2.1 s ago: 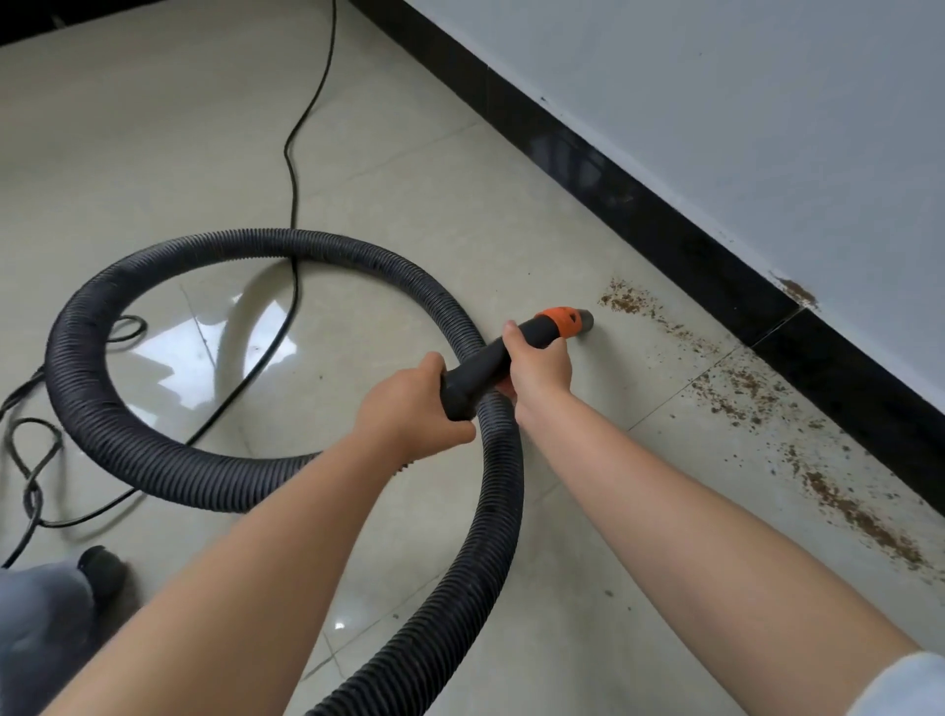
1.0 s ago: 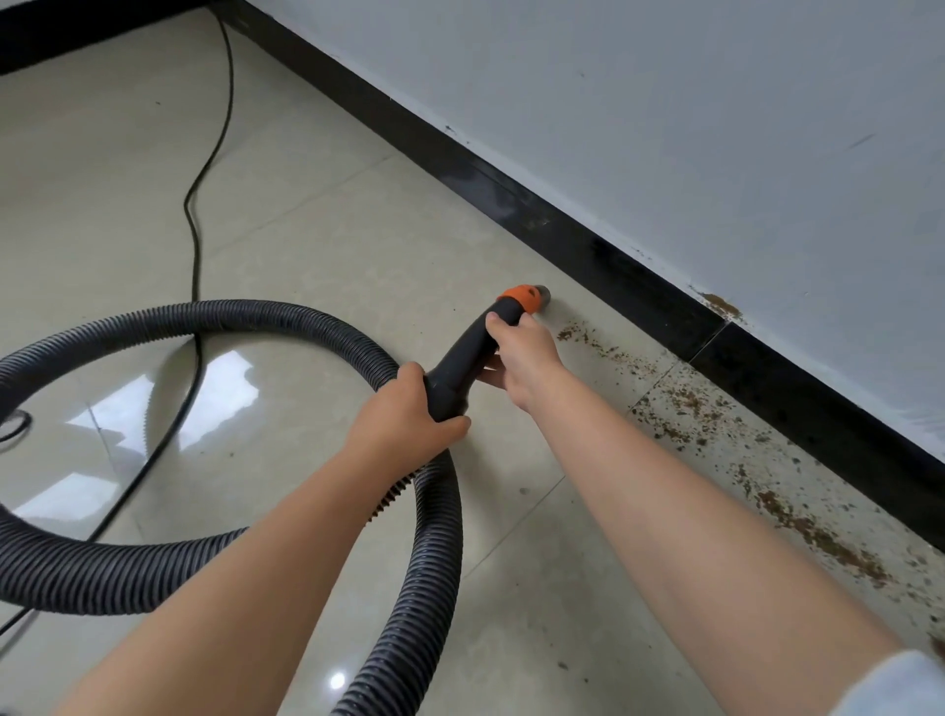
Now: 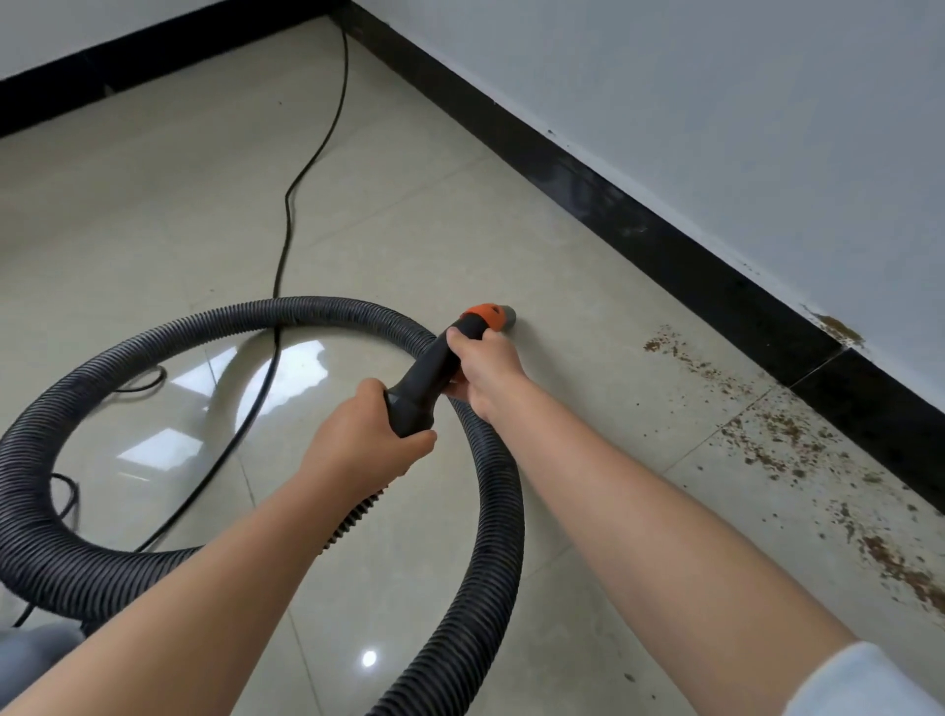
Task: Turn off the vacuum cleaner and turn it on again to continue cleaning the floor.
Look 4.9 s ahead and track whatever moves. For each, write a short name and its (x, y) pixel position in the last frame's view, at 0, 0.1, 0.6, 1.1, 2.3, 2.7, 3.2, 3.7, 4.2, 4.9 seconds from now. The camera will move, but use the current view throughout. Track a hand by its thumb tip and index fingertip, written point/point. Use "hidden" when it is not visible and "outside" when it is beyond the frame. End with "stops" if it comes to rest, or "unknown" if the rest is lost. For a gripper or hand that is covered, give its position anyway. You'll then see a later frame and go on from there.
black vacuum hose with orange-collared handle: (427, 378) (432, 371) (464, 343) (465, 308) (560, 367) (573, 362) (537, 403) (606, 389) (547, 398) (446, 413)
left hand: (428, 428)/(397, 406) (434, 421)/(404, 398) (466, 391)/(436, 372) (469, 351)/(437, 328) (546, 422)/(525, 386) (560, 420)/(536, 379) (519, 465)/(502, 415) (592, 449)/(575, 410) (519, 457)/(513, 409) (395, 468)/(408, 430)
right hand: (445, 330)/(464, 336) (454, 327)/(474, 332) (478, 322)/(481, 316) (476, 288)/(503, 282) (579, 338)/(583, 350) (592, 337)/(595, 344) (561, 375)/(566, 382) (627, 362)/(630, 366) (572, 371)/(573, 378) (473, 390)/(490, 401)

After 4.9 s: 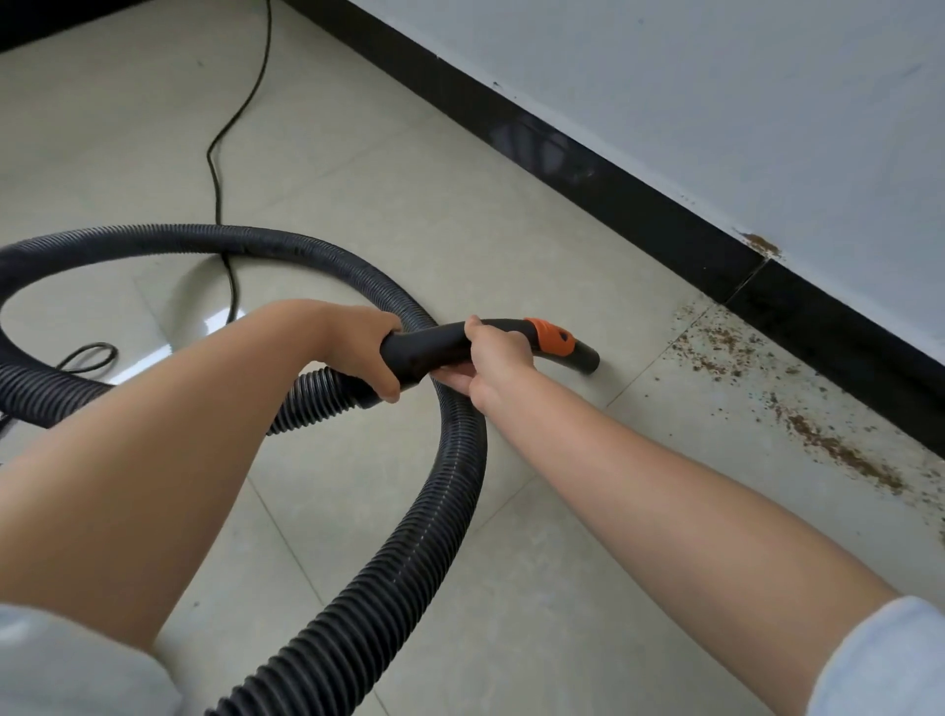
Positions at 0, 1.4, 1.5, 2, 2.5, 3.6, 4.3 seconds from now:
black vacuum hose with orange-collared handle: (434, 347) (575, 301) (584, 301) (597, 302) (619, 310) (645, 329) (576, 318)
left hand: (394, 399)/(401, 365) (574, 321)/(548, 317) (583, 320)/(561, 317) (597, 315)/(581, 313) (618, 325)/(601, 326) (645, 354)/(624, 338) (576, 357)/(545, 326)
right hand: (458, 323)/(472, 336) (599, 284)/(604, 277) (606, 281)/(615, 275) (620, 283)/(626, 284) (640, 295)/(648, 295) (673, 309)/(676, 307) (592, 290)/(596, 292)

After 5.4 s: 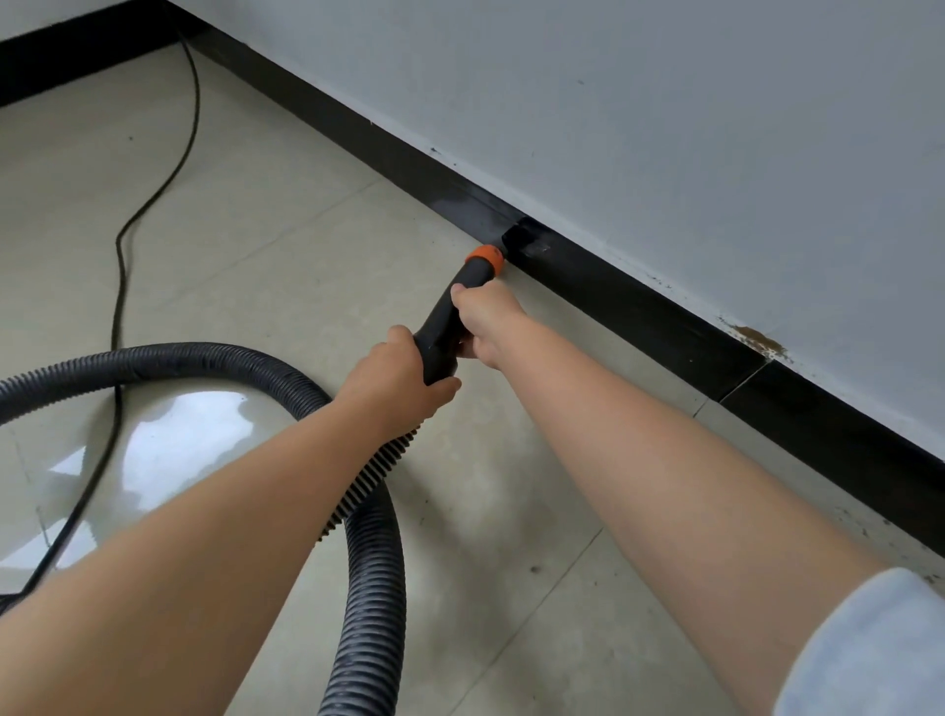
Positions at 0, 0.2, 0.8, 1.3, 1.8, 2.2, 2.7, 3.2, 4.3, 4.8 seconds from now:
black vacuum hose with orange-collared handle: (442, 328) (455, 354) (446, 329) (371, 347) (311, 302) (356, 267) (328, 293) (396, 375) (490, 609) (341, 650)
left hand: (454, 377)/(417, 360) (465, 406)/(427, 384) (453, 379)/(416, 364) (379, 403)/(332, 377) (303, 353)/(277, 323) (358, 310)/(332, 288) (326, 342)/(299, 314) (375, 434)/(354, 391) outside/(412, 658) outside/(238, 693)
right hand: (453, 291)/(458, 299) (471, 314)/(473, 321) (474, 317)/(469, 279) (375, 314)/(390, 304) (315, 257)/(348, 254) (361, 221)/(390, 213) (335, 249)/(383, 229) (416, 329)/(470, 313) (529, 545)/(567, 562) (382, 592)/(454, 570)

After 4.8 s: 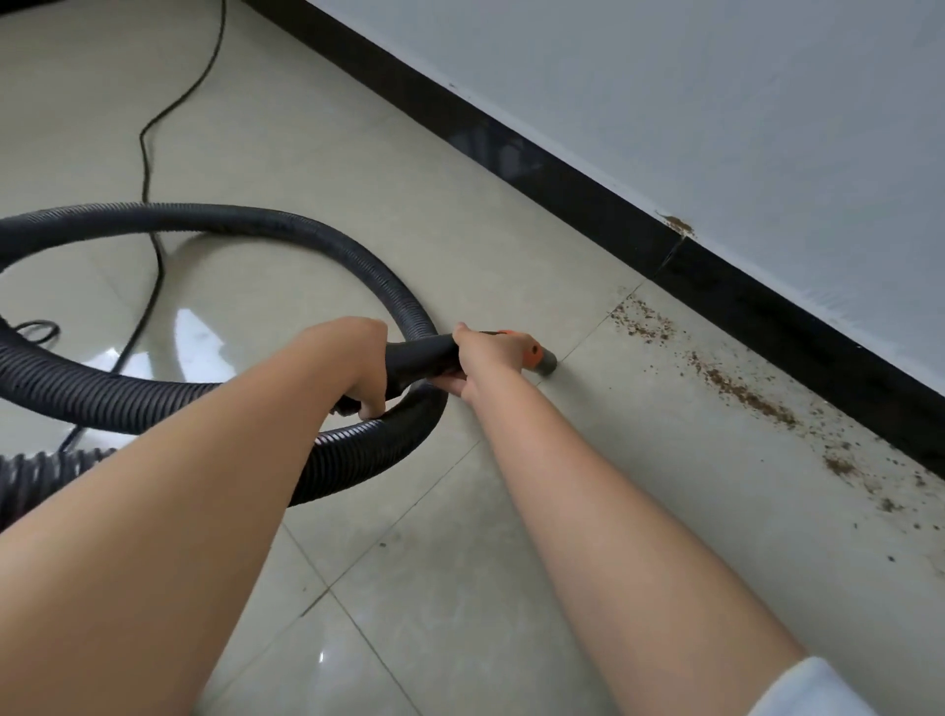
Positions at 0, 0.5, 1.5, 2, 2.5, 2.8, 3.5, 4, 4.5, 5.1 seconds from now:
black vacuum hose with orange-collared handle: (422, 357) (465, 357) (586, 352) (557, 363) (544, 356) (504, 354) (560, 321) (577, 314) (553, 332) (581, 331)
left hand: (361, 414)/(366, 370) (396, 399)/(410, 351) (569, 394)/(551, 351) (545, 406)/(523, 365) (524, 405)/(509, 364) (487, 403)/(473, 357) (549, 362)/(524, 324) (573, 354)/(547, 318) (543, 377)/(524, 340) (573, 374)/(553, 336)
right hand: (445, 329)/(482, 338) (496, 335)/(529, 347) (622, 321)/(650, 327) (575, 333)/(624, 329) (559, 324)/(610, 317) (522, 320)/(578, 317) (580, 286)/(607, 281) (583, 284)/(626, 274) (555, 303)/(610, 293) (587, 302)/(641, 296)

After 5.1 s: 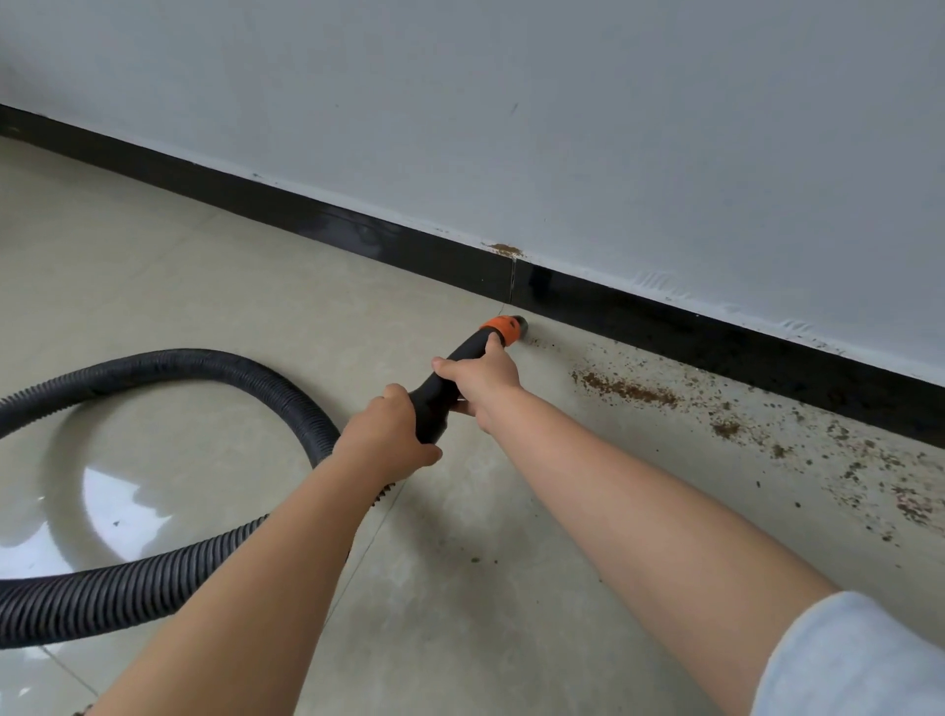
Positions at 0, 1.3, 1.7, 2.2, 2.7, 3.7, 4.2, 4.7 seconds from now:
black vacuum hose with orange-collared handle: (436, 396) (478, 418) (487, 410) (537, 403) (477, 410) (460, 409) (428, 427) (377, 412)
left hand: (437, 446)/(402, 415) (483, 461)/(452, 432) (492, 455)/(457, 423) (541, 443)/(505, 417) (475, 451)/(438, 420) (446, 454)/(430, 420) (410, 478)/(398, 435) (385, 466)/(348, 428)
right hand: (432, 365)/(492, 335) (482, 378)/(533, 363) (491, 374)/(547, 357) (538, 372)/(589, 354) (490, 372)/(544, 352) (468, 376)/(544, 355) (444, 391)/(523, 375) (380, 374)/(438, 339)

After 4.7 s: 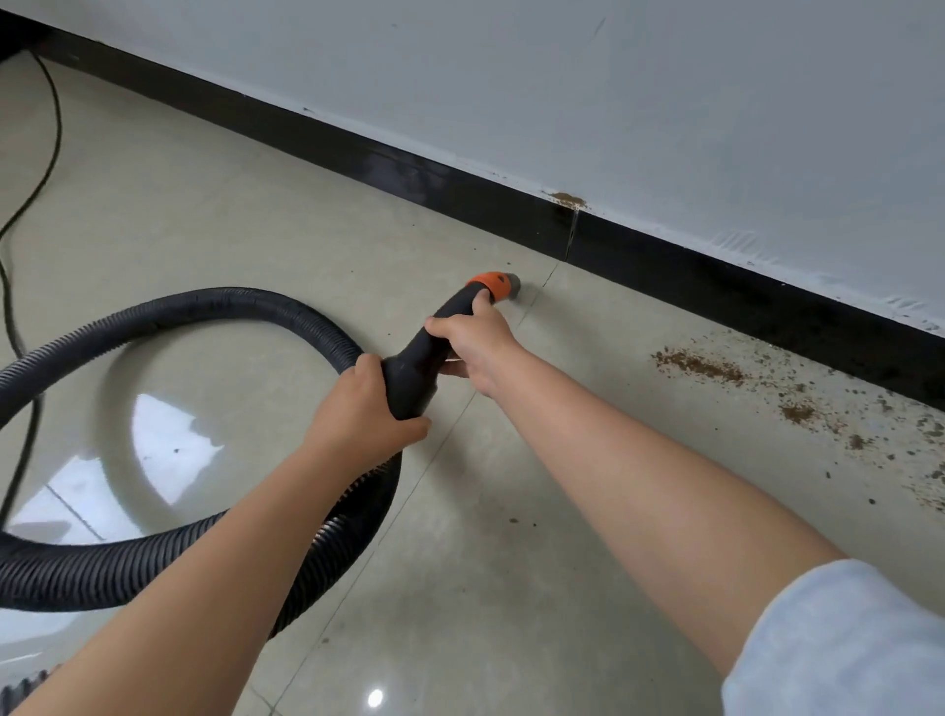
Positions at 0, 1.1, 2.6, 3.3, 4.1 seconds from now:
black vacuum hose with orange-collared handle: (419, 362) (365, 295) (275, 366) (319, 375) (484, 387)
left hand: (426, 416)/(390, 376) (377, 346)/(337, 319) (276, 423)/(237, 396) (305, 436)/(271, 399) (446, 439)/(440, 391)
right hand: (424, 323)/(484, 291) (364, 267)/(391, 249) (271, 334)/(312, 334) (318, 347)/(350, 352) (496, 353)/(516, 366)

